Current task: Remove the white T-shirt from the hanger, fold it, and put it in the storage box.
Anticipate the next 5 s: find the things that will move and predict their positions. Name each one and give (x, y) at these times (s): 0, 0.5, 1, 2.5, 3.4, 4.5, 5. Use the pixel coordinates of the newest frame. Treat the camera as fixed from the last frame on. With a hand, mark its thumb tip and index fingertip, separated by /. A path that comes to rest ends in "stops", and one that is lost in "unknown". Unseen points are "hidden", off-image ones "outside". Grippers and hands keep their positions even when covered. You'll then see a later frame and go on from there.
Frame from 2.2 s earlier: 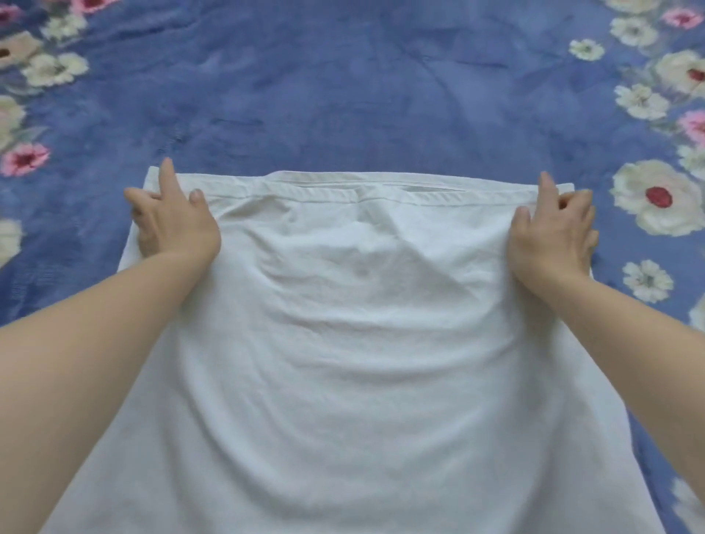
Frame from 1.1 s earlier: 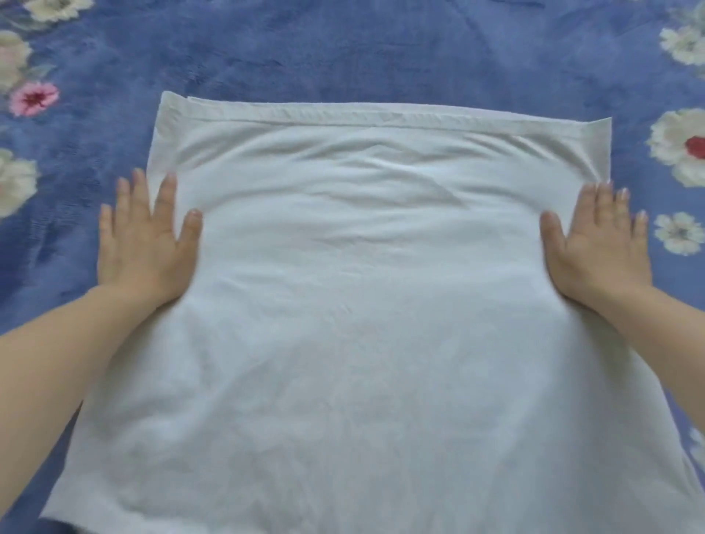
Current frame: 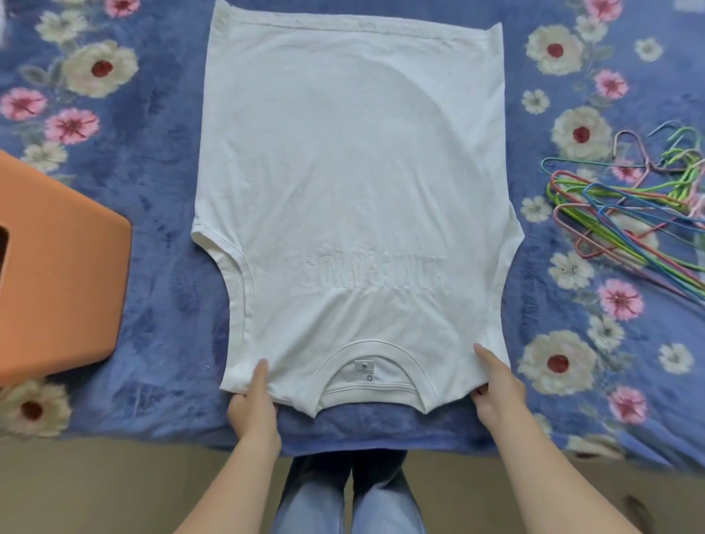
white sleeveless T-shirt: (358, 215) (361, 258) (359, 211) (360, 187) (343, 173) (281, 175) (290, 165)
left hand: (267, 360)/(262, 372) (258, 445)/(256, 460) (249, 243)/(244, 255) (307, 153)/(293, 125) (467, 226)/(492, 201) (189, 232)/(208, 244) (208, 194)/(211, 213)
right hand: (468, 347)/(476, 357) (493, 434)/(501, 428) (512, 267)/(516, 255) (470, 142)/(490, 126) (474, 105)/(486, 104) (255, 133)/(253, 108) (352, 194)/(361, 216)

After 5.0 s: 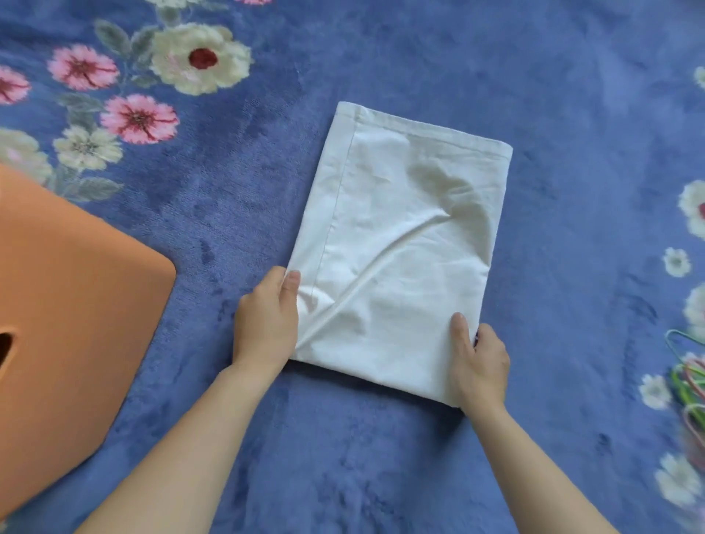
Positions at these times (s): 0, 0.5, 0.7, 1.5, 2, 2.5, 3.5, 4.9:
white sleeveless T-shirt: (397, 253) (383, 380) (384, 380) (386, 379) (385, 377) (384, 375) (402, 474) (384, 368)
left hand: (293, 270)/(289, 294) (268, 426)/(275, 450) (297, 345)/(279, 332) (317, 237)/(307, 244) (301, 222)/(313, 223) (365, 412)/(355, 360) outside (360, 356)/(345, 311)
right hand: (462, 315)/(466, 347) (481, 439)/(486, 470) (481, 360)/(483, 349) (452, 236)/(450, 241) (454, 230)/(451, 236) (400, 388)/(402, 343) outside (416, 352)/(420, 310)

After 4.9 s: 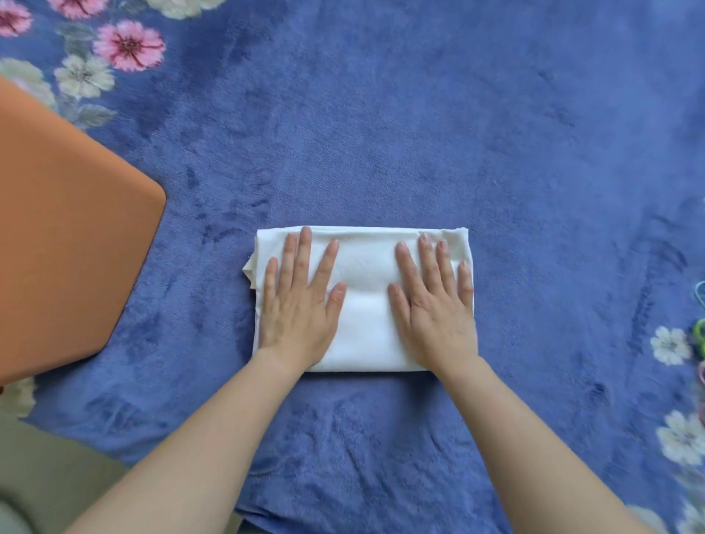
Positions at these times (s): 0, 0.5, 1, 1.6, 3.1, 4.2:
white sleeveless T-shirt: (363, 299) (366, 301) (303, 469) hidden outside outside
left hand: (339, 286)/(328, 243) (285, 295)/(254, 284) (143, 525)/(229, 397) unknown
right hand: (396, 285)/(406, 246) (458, 311)/(469, 315) (508, 419)/(526, 430) unknown

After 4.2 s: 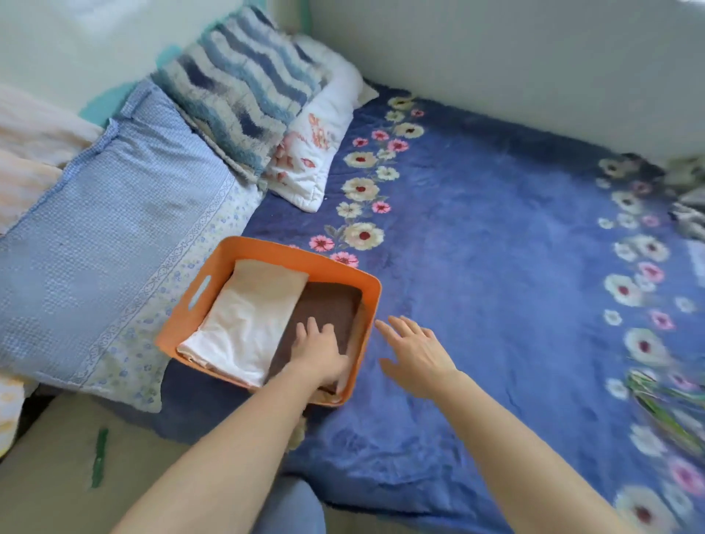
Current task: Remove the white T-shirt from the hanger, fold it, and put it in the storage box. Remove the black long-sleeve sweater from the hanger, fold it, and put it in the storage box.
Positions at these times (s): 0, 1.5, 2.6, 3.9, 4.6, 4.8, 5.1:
left hand: (343, 351)/(326, 322) outside outside outside outside outside outside

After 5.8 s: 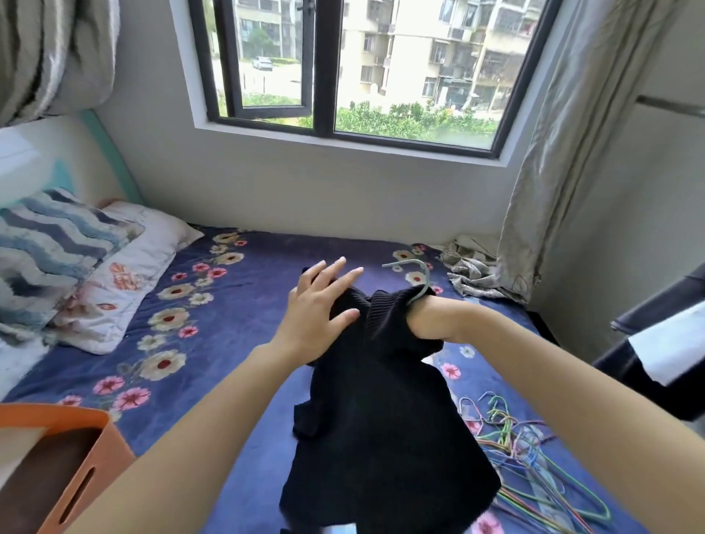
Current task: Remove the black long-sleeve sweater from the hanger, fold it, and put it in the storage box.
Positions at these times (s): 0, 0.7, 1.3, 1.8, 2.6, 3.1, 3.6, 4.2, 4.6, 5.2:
black long-sleeve turtleneck sweater: (380, 418) (409, 407) (404, 401) (387, 436) (355, 353) (302, 362) (314, 352) (320, 338) (323, 281) (300, 426)
pale green wire hanger: (419, 295) (497, 307) (490, 240) (560, 420) hidden hidden hidden hidden hidden hidden
left hand: (355, 307)/(360, 269) (322, 324)/(324, 322) (358, 344)/(347, 360) (383, 336)/(383, 351) (388, 218)/(399, 233) (291, 241)/(273, 261) (234, 266)/(250, 269) (207, 254)/(216, 245) (210, 260)/(217, 253) (183, 515)/(193, 513)
right hand: (408, 323)/(404, 326) (474, 321)/(485, 332) (517, 241)/(504, 248) (536, 401)/(546, 416) (380, 353)/(361, 333) (388, 274)/(390, 290) (438, 304)/(441, 294) (422, 283)/(421, 269) (435, 278)/(427, 261) (404, 498)/(397, 489)

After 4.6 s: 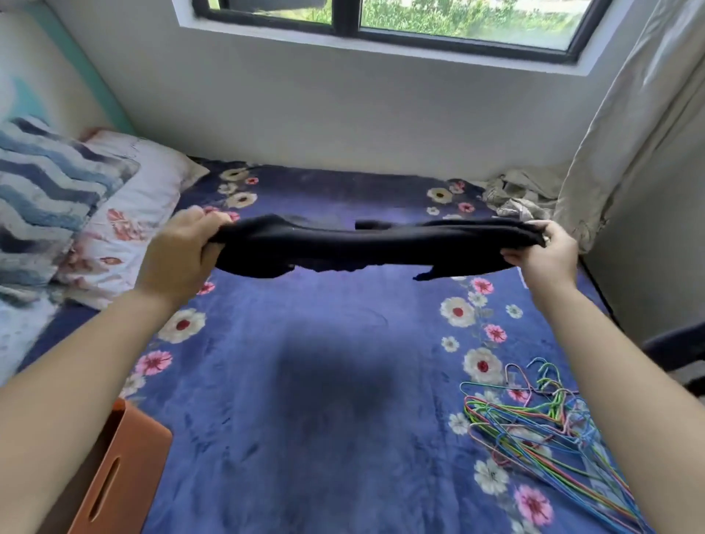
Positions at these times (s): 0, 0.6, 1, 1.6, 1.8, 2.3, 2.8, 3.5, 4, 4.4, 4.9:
black long-sleeve turtleneck sweater: (363, 248) (333, 397) (333, 420) (337, 414) (337, 414) (337, 414) (337, 414) (329, 407) (335, 401) (320, 413) (333, 409)
left hand: (217, 234)/(225, 221) (220, 498)/(230, 494) (269, 515)/(273, 503) (307, 449)/(291, 426) (303, 441)/(292, 420) (293, 325)/(280, 320) (317, 336)/(309, 315) (395, 395)/(392, 377) (360, 356)/(373, 355) (363, 382)/(362, 376) (429, 394)/(439, 379)
right hand: (525, 252)/(515, 227) (453, 486)/(447, 478) (395, 487)/(392, 493) (364, 470)/(365, 467) (369, 453)/(370, 446) (385, 341)/(399, 335) (372, 336)/(384, 321) (440, 354)/(444, 364) (376, 310)/(379, 322) (394, 439)/(400, 443) (465, 478)/(458, 466)

